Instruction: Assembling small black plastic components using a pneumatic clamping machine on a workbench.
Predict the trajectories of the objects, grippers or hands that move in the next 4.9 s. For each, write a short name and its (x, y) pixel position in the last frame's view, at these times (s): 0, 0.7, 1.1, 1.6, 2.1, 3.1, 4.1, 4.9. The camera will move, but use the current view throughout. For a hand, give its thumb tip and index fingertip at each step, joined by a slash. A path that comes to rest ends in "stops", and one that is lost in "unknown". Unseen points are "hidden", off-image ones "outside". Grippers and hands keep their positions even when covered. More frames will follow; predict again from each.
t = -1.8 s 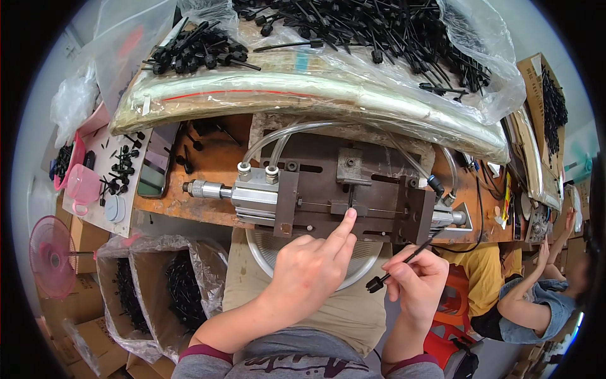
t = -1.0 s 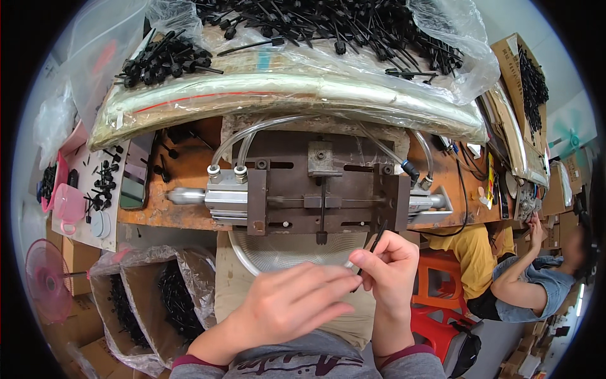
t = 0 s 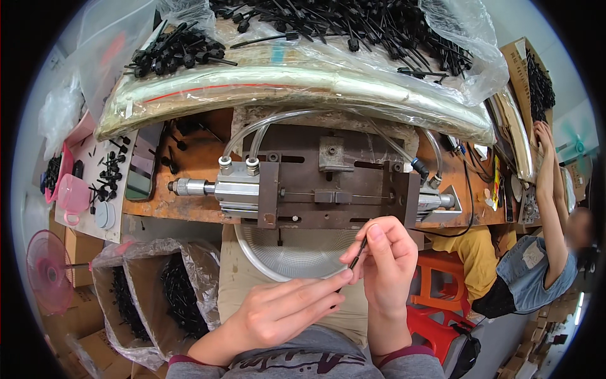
black plastic stem with cap: (357, 256) (358, 256) (360, 255) (358, 256) (355, 260) (334, 198) (334, 185) hidden
left hand: (330, 307)/(335, 294) (329, 303)/(336, 292) (331, 300)/(338, 288) (329, 303)/(335, 288) (329, 302)/(335, 289) (326, 258)/(329, 241) (330, 242)/(327, 230) (338, 304)/(337, 285)
right hand: (375, 227)/(359, 234) (377, 228)/(360, 235) (379, 226)/(363, 234) (378, 231)/(361, 237) (369, 239)/(360, 241) (373, 241)/(373, 222) (403, 113)/(393, 105) (279, 33)/(308, 2)

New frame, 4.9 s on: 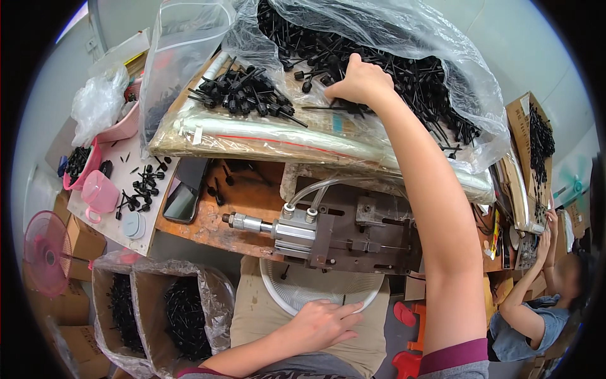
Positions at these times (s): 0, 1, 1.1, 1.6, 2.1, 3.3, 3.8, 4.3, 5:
bunch of black plastic stems: hidden (411, 124) (414, 125) (437, 126) (470, 121) (437, 285) (420, 279) (404, 287) (434, 275)
black plastic stem with cap: hidden hidden hidden hidden hidden hidden hidden (328, 279) (332, 328)
left hand: (355, 336)/(356, 319) (345, 333)/(344, 320) (344, 334)/(344, 320) (344, 334)/(343, 322) (346, 322)/(350, 310) (353, 282)/(361, 270) (352, 283)/(359, 272) (348, 307)/(348, 275) (358, 314)/(361, 297)
right hand: (331, 96)/(355, 68) (407, 138)/(411, 123) (411, 139)/(417, 128) (430, 128)/(435, 131) (453, 130)/(455, 124) (425, 281)/(428, 273) (425, 272)/(415, 272) (408, 279)/(397, 280) (439, 271)/(426, 264)

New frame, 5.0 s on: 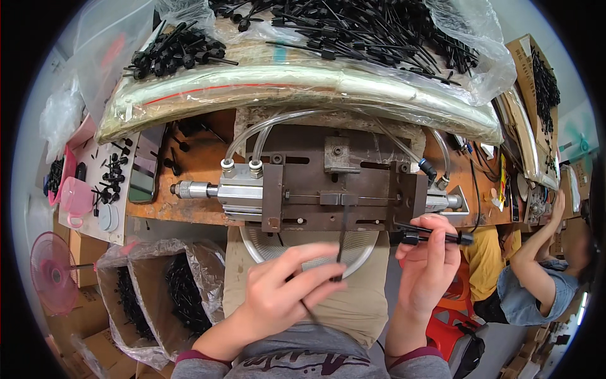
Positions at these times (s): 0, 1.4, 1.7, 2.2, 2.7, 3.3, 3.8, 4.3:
bunch of black plastic stems: (431, 236) (383, 256) (395, 250) (401, 249) (380, 245) (340, 188) (341, 188) hidden
black plastic stem with cap: (305, 305) (331, 328) (336, 303) (348, 268) (341, 326) (353, 272) (351, 264) (352, 271)
black plastic stem with cap: (342, 242) (323, 247) hidden hidden hidden hidden hidden hidden
black plastic stem with cap: hidden hidden (345, 220) (340, 189) (337, 210) hidden hidden hidden
left hand: (338, 287)/(337, 267) (357, 292)/(362, 270) (337, 266)/(341, 252) (336, 245)/(337, 234) (357, 291)/(365, 275) (335, 245)/(337, 232) (344, 252)/(342, 237) (337, 294)/(341, 301)
right hand: (437, 232)/(420, 221) (374, 253)/(373, 233) (376, 238)/(390, 226) (379, 255)/(391, 260) (363, 255)/(373, 266) (375, 248)/(374, 243) (361, 269)/(366, 257) (386, 251)/(359, 245)

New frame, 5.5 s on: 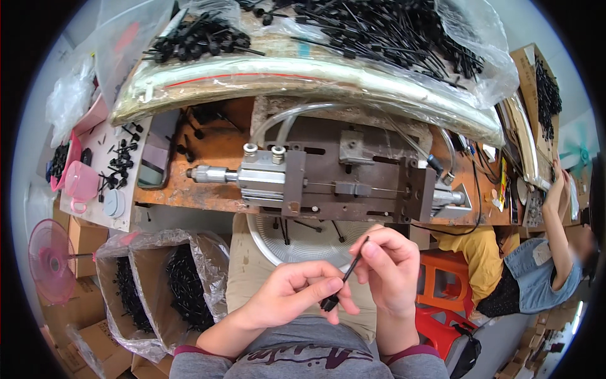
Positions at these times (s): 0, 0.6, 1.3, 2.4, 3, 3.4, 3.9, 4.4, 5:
black plastic stem with cap: hidden hidden hidden hidden (375, 173) (353, 182) (352, 180) (356, 182) hidden
bunch of black plastic stems: hidden hidden hidden hidden hidden (399, 38) (467, 40) (476, 140) (390, 236)
left hand: (335, 282)/(347, 291) (323, 259)/(320, 236) outside (387, 22)/(366, 12) (347, 241)/(365, 221) (344, 238)/(349, 222) (343, 236)/(349, 222) (372, 245)/(381, 210) (377, 256)/(385, 211)
right hand: (370, 245)/(355, 242) (326, 251)/(334, 240) (356, 261)/(358, 246) (367, 258)/(370, 247) (420, 65)/(403, 34) (401, 51)/(393, 23) (454, 42)/(445, 26) (451, 132)/(452, 112) (375, 229)/(392, 190)

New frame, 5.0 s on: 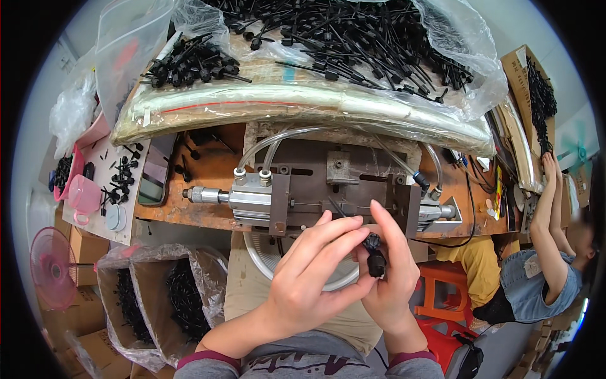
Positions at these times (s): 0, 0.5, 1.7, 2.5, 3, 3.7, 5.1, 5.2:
bunch of black plastic stems: (373, 252) (403, 267) (380, 273) (395, 254) (364, 247) (342, 200) hidden hidden
black plastic stem with cap: (341, 212) (341, 204) (335, 229) hidden hidden hidden hidden hidden
black plastic stem with cap: hidden hidden (367, 254) (342, 199) (342, 204) hidden hidden hidden
bunch of black plastic stems: hidden hidden hidden hidden hidden hidden (375, 45) (395, 35)
left hand: (361, 271)/(365, 230) (330, 265)/(340, 243) (352, 295)/(358, 264) (339, 252)/(337, 237) (337, 262)/(339, 247) (332, 310)/(331, 289) (320, 311)/(319, 298) (322, 312)/(320, 298)
right hand: (360, 246)/(373, 209) (386, 247)/(395, 236) (359, 277)/(360, 264) (354, 280)/(390, 258) (350, 275)/(361, 263) (337, 249)/(342, 239) (365, 58)/(376, 52) (373, 43)/(386, 42)

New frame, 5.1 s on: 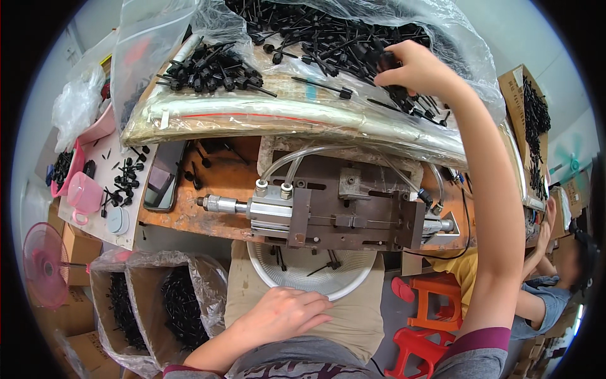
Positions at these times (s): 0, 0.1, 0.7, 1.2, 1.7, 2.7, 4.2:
bunch of black plastic stems: (388, 68) (408, 61) (454, 122) (385, 253) (425, 260) (388, 264) (404, 269)
black plastic stem with cap: hidden hidden hidden (357, 265) (353, 213) (350, 232) hidden
left hand: (328, 319)/(327, 307) (330, 319)/(327, 306) (338, 296)/(341, 275) (352, 304)/(355, 277) (346, 262)/(349, 247) (375, 312)/(377, 287) (343, 263)/(347, 250)
right hand: (379, 81)/(388, 75) (388, 67)/(399, 67) (414, 133)/(427, 124) (371, 245)/(379, 244) (408, 257)/(422, 252) (374, 265)/(381, 255) (410, 264)/(409, 263)

